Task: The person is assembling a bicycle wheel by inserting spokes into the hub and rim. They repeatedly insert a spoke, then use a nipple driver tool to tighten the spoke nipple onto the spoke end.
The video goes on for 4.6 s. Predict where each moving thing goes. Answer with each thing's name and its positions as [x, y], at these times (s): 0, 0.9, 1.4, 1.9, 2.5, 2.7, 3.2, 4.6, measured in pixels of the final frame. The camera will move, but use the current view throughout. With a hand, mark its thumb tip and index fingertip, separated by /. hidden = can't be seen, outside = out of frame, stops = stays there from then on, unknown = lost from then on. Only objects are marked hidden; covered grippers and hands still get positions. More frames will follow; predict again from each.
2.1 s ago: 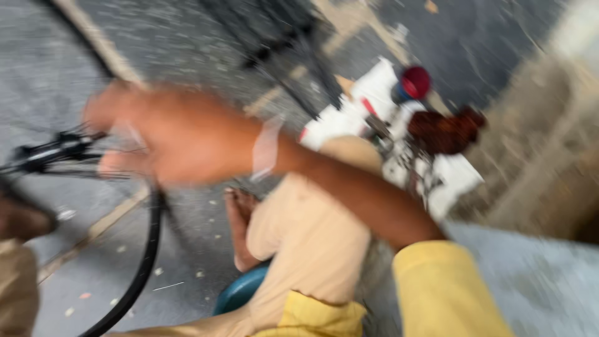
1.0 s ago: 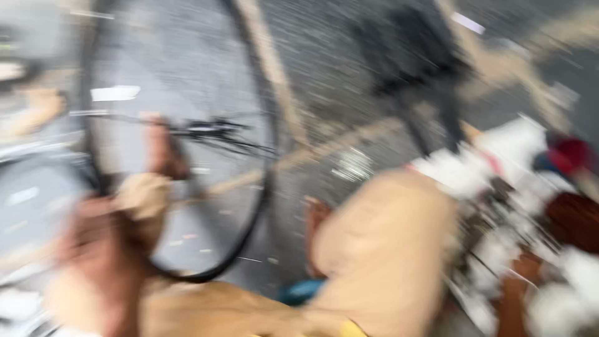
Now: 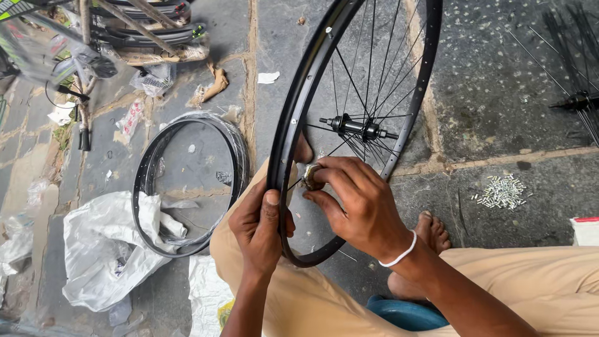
black spoked bicycle wheel: [354, 126] [348, 129] [353, 130] [348, 124] [346, 124] [349, 123] [340, 124] [351, 125]
round metal spoke wrench: [312, 176] [290, 186] [291, 187] [289, 180] [289, 186] [298, 177] hidden hidden
left hand: [272, 193]/[280, 173] [261, 192]/[269, 173] [265, 187]/[270, 191] [267, 177]/[272, 180] [268, 176]/[274, 182] [273, 173]/[281, 173] [280, 164]/[284, 152] [362, 176]/[337, 141]
right hand: [312, 195]/[320, 179] [293, 202]/[288, 170] [285, 201]/[284, 173] [292, 186]/[284, 146] [300, 189]/[292, 174] [300, 181]/[302, 159] [301, 178]/[303, 159] [410, 136]/[421, 136]

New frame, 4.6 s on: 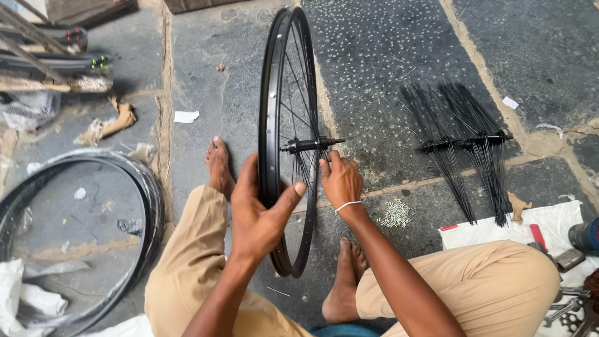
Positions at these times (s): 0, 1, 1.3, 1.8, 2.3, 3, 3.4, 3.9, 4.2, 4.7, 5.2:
black spoked bicycle wheel: [292, 143] [305, 134] [307, 132] [299, 135] [299, 140] [282, 149] [286, 156] [281, 157] [283, 155] [269, 163] [298, 153]
left hand: [302, 187]/[279, 157] [305, 193]/[283, 152] [317, 202]/[290, 162] [308, 195]/[285, 158] [310, 201]/[295, 174] [316, 197]/[295, 171] [326, 209]/[312, 170] [330, 209]/[314, 172] [331, 209]/[318, 173] [280, 174]/[283, 175] [242, 195]/[240, 164]
right hand: [323, 160]/[332, 160] [338, 169]/[344, 167] [317, 166]/[317, 155] [313, 168]/[316, 174] [369, 177]/[377, 176] [375, 206]/[380, 203] [400, 130]/[389, 127] [311, 183]/[297, 148] [321, 179]/[307, 154] [310, 171]/[300, 163] [264, 186]/[248, 190]

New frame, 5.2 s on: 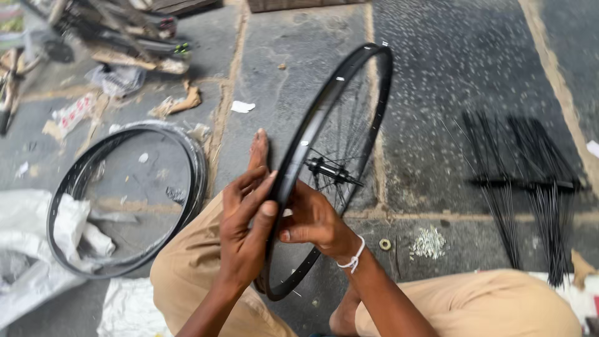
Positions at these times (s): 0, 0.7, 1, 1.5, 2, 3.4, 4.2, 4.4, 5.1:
black spoked bicycle wheel: [326, 170] [338, 162] [331, 161] [321, 163] [319, 160] [323, 162] [325, 160] [321, 159] [319, 159]
round metal spoke wrench: [385, 244] [385, 244] [385, 244] [380, 238] [344, 178] [272, 198] [280, 193] [278, 193] [350, 212]
left hand: [269, 201]/[272, 173] [272, 196]/[273, 168] [265, 190]/[269, 167] [256, 196]/[258, 174] [259, 188]/[263, 181] [245, 188]/[251, 199] [261, 185]/[267, 189] [258, 182]/[264, 181] [257, 177]/[262, 183]
right hand: [292, 195]/[278, 197] [281, 191]/[262, 188] [307, 188]/[303, 178] [382, 250]/[384, 243] [347, 190]/[355, 183] [267, 209]/[276, 200] [269, 202]/[285, 186] [275, 201]/[285, 191] [268, 193]/[279, 182]

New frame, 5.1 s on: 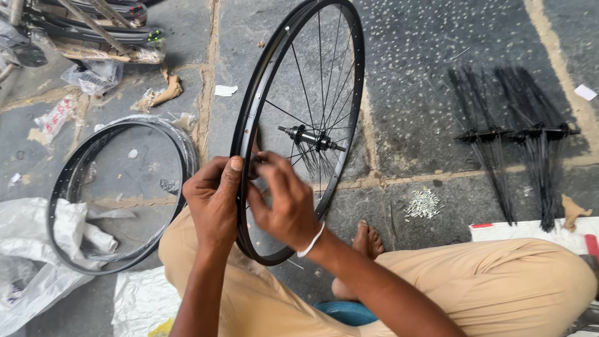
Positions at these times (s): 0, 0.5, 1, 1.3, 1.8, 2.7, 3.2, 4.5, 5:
black spoked bicycle wheel: [301, 134] [316, 118] [304, 118] [322, 131] [344, 154] [321, 141] [301, 136] [288, 137] [291, 140]
round metal spoke wrench: [342, 188] [371, 193] [381, 214] stops
left hand: [238, 157]/[245, 164] [282, 189]/[276, 166] [276, 202]/[263, 184] [285, 227]/[268, 218] [328, 229]/[330, 222] [307, 258]/[288, 229] [323, 197]/[310, 177] [338, 185]/[320, 171] [310, 164]/[311, 169]
right hand: [249, 173]/[259, 161] [365, 192]/[374, 192] [369, 161]/[377, 156] [367, 159]/[369, 155] [389, 129]/[384, 131] [432, 177]/[436, 176] [410, 217]/[410, 218] [337, 165]/[338, 157] [334, 140]/[327, 130]

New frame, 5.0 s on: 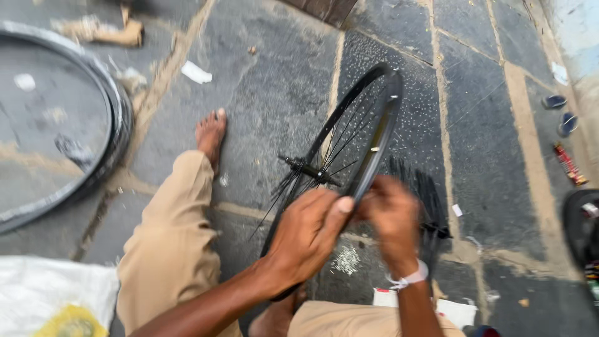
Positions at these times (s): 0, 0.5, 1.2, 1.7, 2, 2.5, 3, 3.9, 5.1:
black spoked bicycle wheel: [332, 176] [377, 176] [366, 165] [365, 169] [363, 170] [362, 166] [359, 169] [348, 165] [351, 167]
round metal spoke wrench: [313, 250] [313, 250] [312, 246] [312, 243] [334, 227] [335, 198] [331, 193] [343, 203] [312, 203]
left hand: [351, 204]/[339, 206] [326, 205]/[325, 176] [313, 193]/[305, 164] [318, 201]/[308, 173] [307, 197]/[300, 171] [304, 188]/[302, 167] [298, 191]/[295, 169] [289, 188]/[279, 192] [290, 185]/[279, 186]
right hand: [365, 188]/[355, 177] [324, 207]/[307, 193] [327, 211]/[321, 187] [312, 256]/[306, 246] [327, 229]/[327, 231] [309, 213]/[321, 199] [303, 208]/[322, 187] [326, 203]/[328, 189] [301, 207]/[302, 193]

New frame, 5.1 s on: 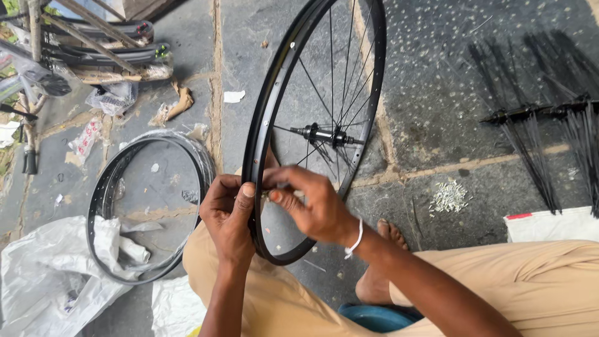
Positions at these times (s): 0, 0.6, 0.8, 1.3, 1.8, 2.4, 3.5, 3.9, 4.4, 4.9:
black spoked bicycle wheel: [318, 133] [314, 127] [315, 135] [323, 129] [318, 133] [316, 130] [292, 147] [300, 146] [340, 149] [330, 142]
round metal spoke wrench: [265, 194] [270, 184] [269, 186] [279, 183] [277, 181] [276, 180] [375, 202] stops
left hand: [246, 184]/[246, 187] [246, 185]/[255, 181] [256, 182]/[264, 182] [253, 181]/[258, 179] [265, 184]/[275, 180] [262, 179]/[270, 174] [256, 136]/[276, 153] [268, 130]/[288, 137] [328, 163]/[312, 129] [315, 173]/[264, 129]
right hand: [271, 197]/[267, 184] [264, 193]/[272, 179] [270, 197]/[280, 189] [273, 190]/[280, 178] [274, 192]/[284, 178] [282, 191]/[287, 186] [400, 175]/[410, 174] [317, 190]/[319, 189] [314, 191]/[312, 186] [328, 188]/[328, 179]

